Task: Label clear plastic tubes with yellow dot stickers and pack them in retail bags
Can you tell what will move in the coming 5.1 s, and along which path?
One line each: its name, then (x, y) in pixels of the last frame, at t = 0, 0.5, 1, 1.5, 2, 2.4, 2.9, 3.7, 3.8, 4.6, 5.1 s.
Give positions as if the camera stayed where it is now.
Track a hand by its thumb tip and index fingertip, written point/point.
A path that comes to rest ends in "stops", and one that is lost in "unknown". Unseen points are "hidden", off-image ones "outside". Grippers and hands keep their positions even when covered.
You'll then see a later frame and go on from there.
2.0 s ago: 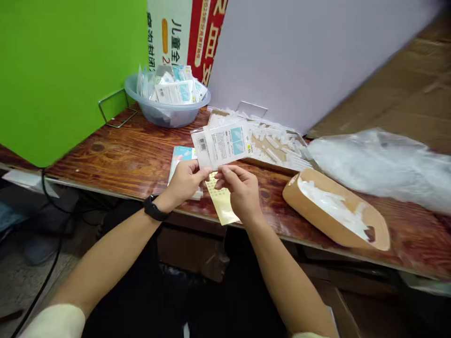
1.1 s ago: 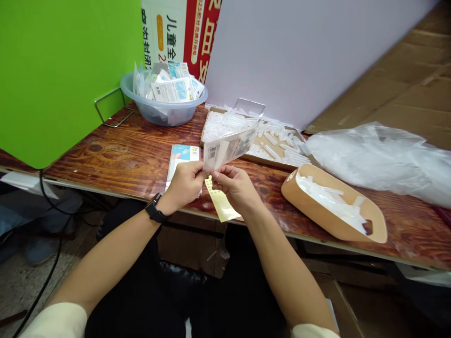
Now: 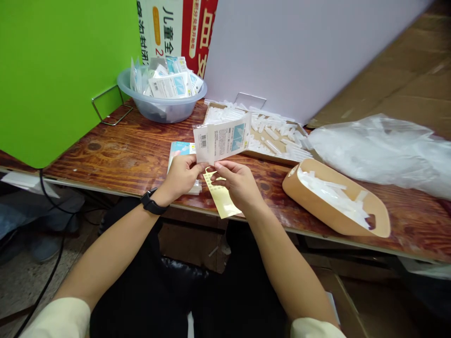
clear retail bag with printed card: (222, 140) (226, 146) (227, 147) (224, 148) (216, 154) (219, 159) (219, 160) (219, 154) (219, 154) (214, 158) (211, 163)
left hand: (209, 163)/(207, 170) (207, 164)/(205, 174) (207, 165)/(207, 174) (207, 166)/(201, 176) (206, 167)/(204, 174) (213, 175)/(214, 175) (216, 176)/(217, 177) (210, 171)/(211, 165) (209, 170)/(210, 164) (208, 167)/(211, 152) (209, 160)/(209, 157)
right hand: (213, 164)/(211, 167) (210, 167)/(210, 168) (208, 167)/(212, 171) (208, 167)/(213, 174) (222, 163)/(225, 168) (231, 159)/(232, 162) (234, 158)/(234, 161) (215, 176)/(200, 169) (219, 174)/(201, 168) (214, 178)/(202, 177) (212, 176)/(209, 159)

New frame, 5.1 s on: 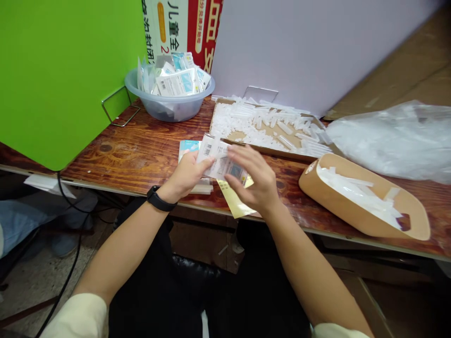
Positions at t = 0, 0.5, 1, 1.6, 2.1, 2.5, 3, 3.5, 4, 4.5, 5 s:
clear retail bag with printed card: (224, 161) (229, 176) (232, 181) (234, 190) (235, 199) (233, 192) (233, 191) (238, 191) outside (141, 71) (148, 67)
white adhesive backing strip: hidden (230, 163) (252, 142) hidden hidden hidden hidden hidden hidden hidden hidden
left hand: (222, 158)/(221, 156) (229, 177)/(229, 176) (230, 175)/(227, 173) (235, 178)/(233, 180) (239, 183)/(232, 186) (237, 177)/(227, 182) (230, 164)/(218, 180) (230, 183)/(220, 145) (141, 36)/(130, 10) (175, 86)/(158, 80) (174, 79)/(151, 74)
right hand: (225, 175)/(222, 158) (234, 166)/(231, 170) (260, 148)/(253, 156) (239, 174)/(233, 180) (235, 182)/(237, 188) (235, 175)/(237, 182) (236, 173)/(237, 181) (265, 158)/(255, 158) (282, 168)/(273, 171) (328, 166)/(315, 165) (374, 166)/(350, 176)

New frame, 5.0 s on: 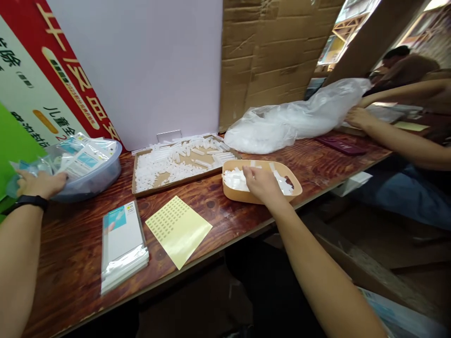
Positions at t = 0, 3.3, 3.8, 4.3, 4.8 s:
bunch of clear plastic tubes: hidden (223, 160) (222, 160) (207, 146) (202, 303)
right hand: (245, 167)/(244, 177) (231, 162)/(222, 157) (230, 163)/(224, 161) (191, 161)/(199, 156) (173, 322)/(179, 299)

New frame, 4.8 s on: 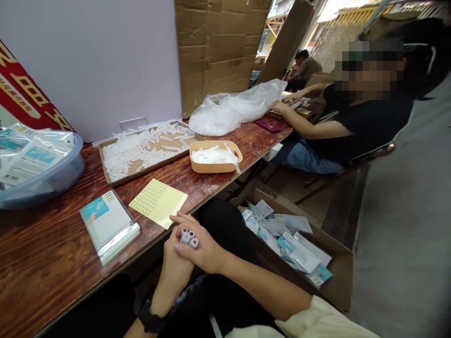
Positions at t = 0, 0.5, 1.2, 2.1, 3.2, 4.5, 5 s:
bunch of clear plastic tubes: (189, 238) (183, 234) (179, 233) (180, 231) (158, 222) (154, 222) (143, 221)
left hand: (198, 237)/(193, 228) (192, 237)/(185, 240) (186, 240)/(184, 239) (184, 240)/(183, 237) (168, 226)/(163, 227) (166, 226)/(160, 228) (155, 227)/(151, 227)
right hand: (172, 251)/(173, 240) (237, 170)/(241, 163) (213, 152)/(213, 153) (207, 145)/(206, 145) (145, 161)/(148, 162) (140, 153)/(144, 157) (136, 170)/(135, 166)

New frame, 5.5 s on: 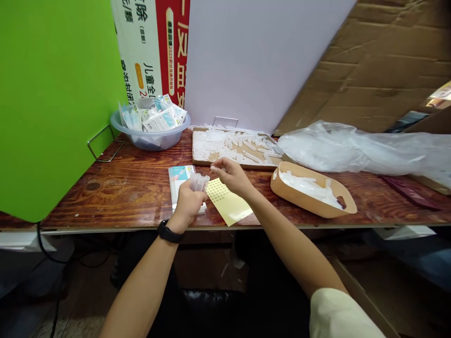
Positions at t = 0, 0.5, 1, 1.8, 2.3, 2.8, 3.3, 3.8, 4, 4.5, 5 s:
bunch of clear plastic tubes: (199, 182) (200, 182) (200, 185) (199, 186) (201, 188) (194, 177) (190, 178) (194, 182) (192, 180) (194, 180) (199, 181)
left hand: (206, 197)/(203, 192) (198, 194)/(199, 190) (197, 191)/(197, 193) (195, 189)/(192, 193) (202, 190)/(196, 195) (199, 186)/(194, 185) (195, 189)/(194, 184) (197, 188)/(190, 186) (195, 187)/(193, 188) stops
right hand: (212, 166)/(213, 168) (212, 184)/(214, 186) (208, 188)/(211, 188) (209, 186)/(208, 189) (207, 190)/(209, 194) (216, 169)/(214, 174) (223, 170)/(226, 177) (213, 173)/(212, 171) (213, 175)/(212, 176) (210, 184)/(206, 182) (210, 184)/(214, 188)

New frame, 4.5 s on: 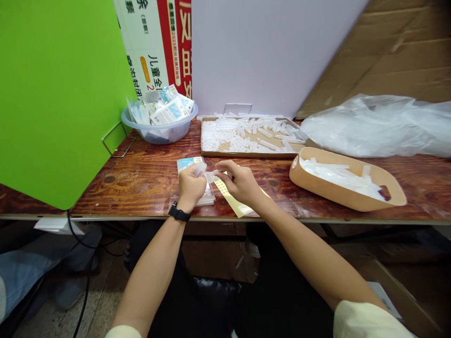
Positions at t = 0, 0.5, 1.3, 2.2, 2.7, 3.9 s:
bunch of clear plastic tubes: (201, 171) (205, 171) (203, 170) (214, 175) (218, 180) (206, 172)
left hand: (201, 179)/(198, 180) (202, 177)/(199, 180) (207, 179)/(201, 179) (216, 191)/(217, 188) (221, 194)/(222, 192) (198, 177)/(201, 180)
right hand: (217, 175)/(213, 172) (216, 174)/(221, 179) (233, 153)/(231, 163) (223, 165)/(224, 173) (223, 167)/(223, 176) (224, 164)/(228, 168)

